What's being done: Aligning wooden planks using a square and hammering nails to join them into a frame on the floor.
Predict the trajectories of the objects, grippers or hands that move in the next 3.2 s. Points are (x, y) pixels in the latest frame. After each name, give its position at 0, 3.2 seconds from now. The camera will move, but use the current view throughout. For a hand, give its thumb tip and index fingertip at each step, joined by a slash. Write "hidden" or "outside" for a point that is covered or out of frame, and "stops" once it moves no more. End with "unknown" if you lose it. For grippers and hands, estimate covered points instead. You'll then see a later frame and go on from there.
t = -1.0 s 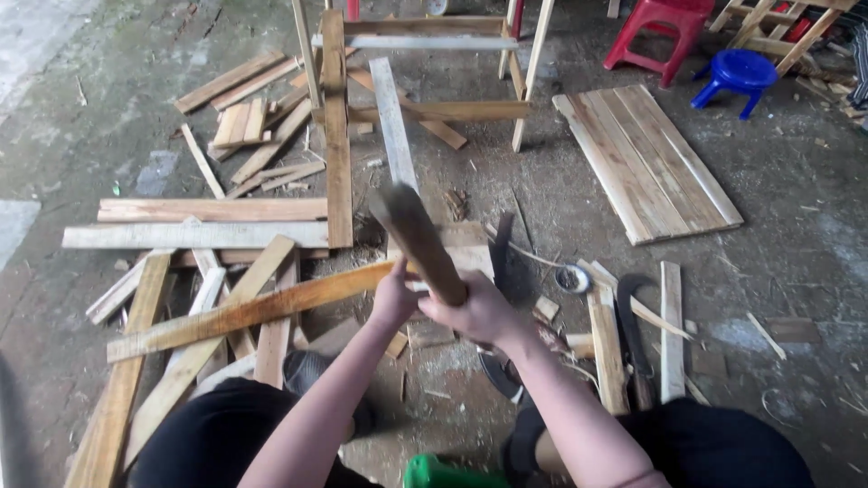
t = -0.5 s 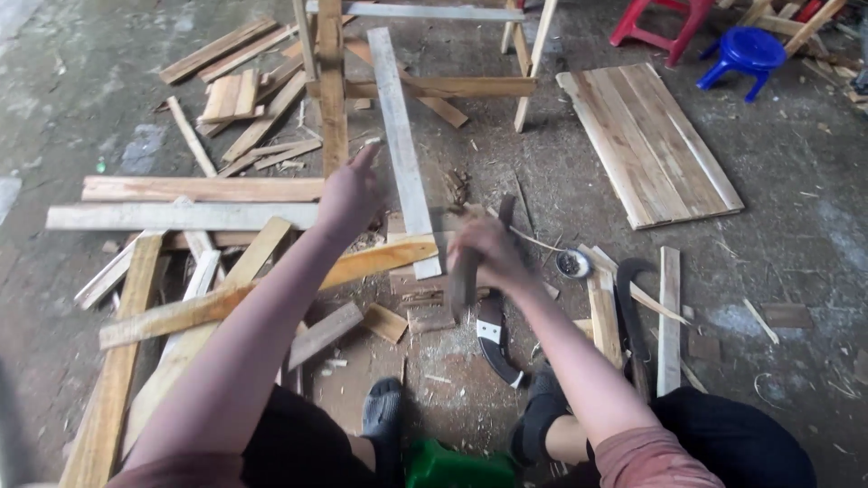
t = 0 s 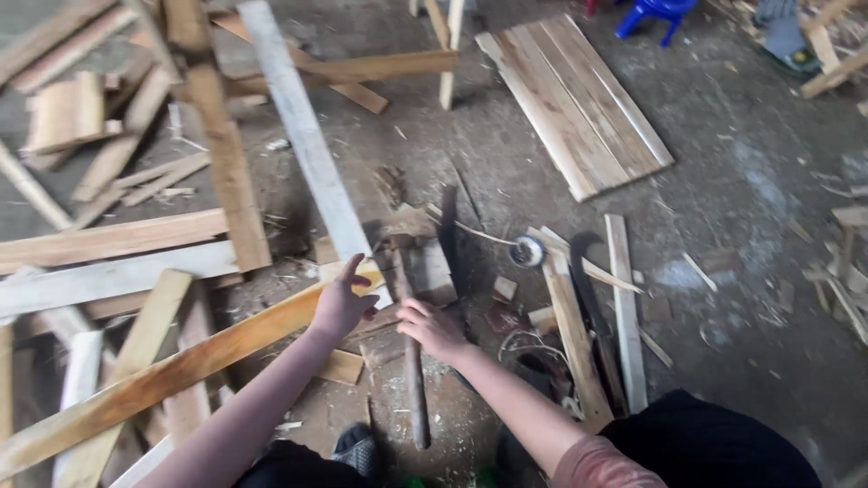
left hand: (373, 302)/(359, 260) (21, 286)/outside
right hand: (406, 329)/(403, 331) (447, 296)/(457, 257)

